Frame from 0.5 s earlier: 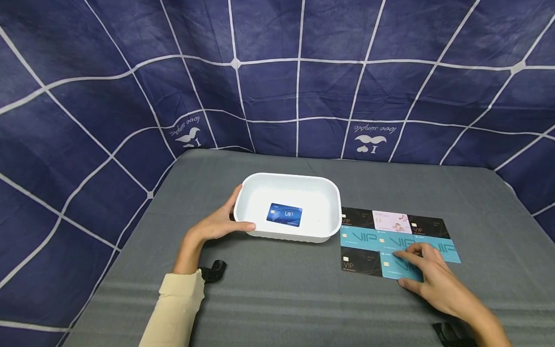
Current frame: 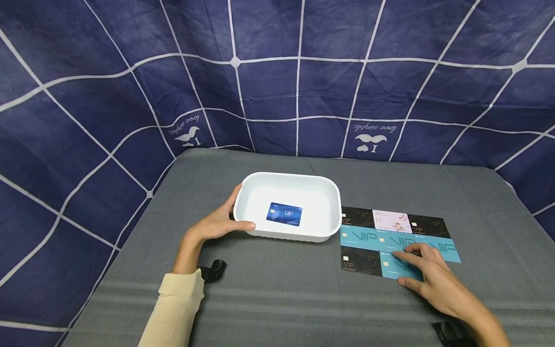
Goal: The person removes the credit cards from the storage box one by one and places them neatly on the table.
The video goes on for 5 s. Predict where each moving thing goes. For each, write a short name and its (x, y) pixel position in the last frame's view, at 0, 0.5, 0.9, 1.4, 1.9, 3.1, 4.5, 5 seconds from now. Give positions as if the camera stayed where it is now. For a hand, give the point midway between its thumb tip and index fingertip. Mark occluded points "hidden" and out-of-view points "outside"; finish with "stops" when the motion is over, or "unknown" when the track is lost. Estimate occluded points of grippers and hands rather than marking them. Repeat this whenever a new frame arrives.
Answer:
right hand: (395, 271) (397, 269) (397, 269) (394, 260) (378, 249) (276, 210) (275, 214) (272, 214)

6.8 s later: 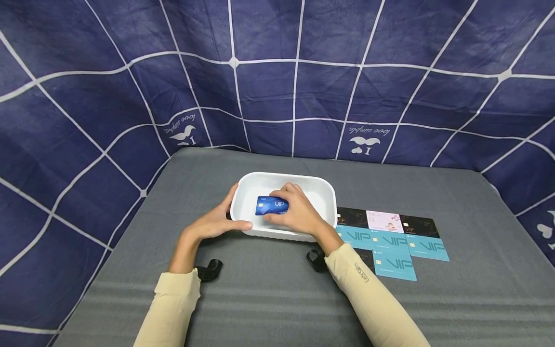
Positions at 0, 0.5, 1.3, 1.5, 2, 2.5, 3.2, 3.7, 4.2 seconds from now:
dark blue VIP card: (273, 205) (284, 199) (351, 233) (377, 245) (439, 269) stops
right hand: (263, 209) (274, 203) (342, 237) (366, 249) (428, 273) (430, 276) (430, 273) (433, 271) (434, 270)

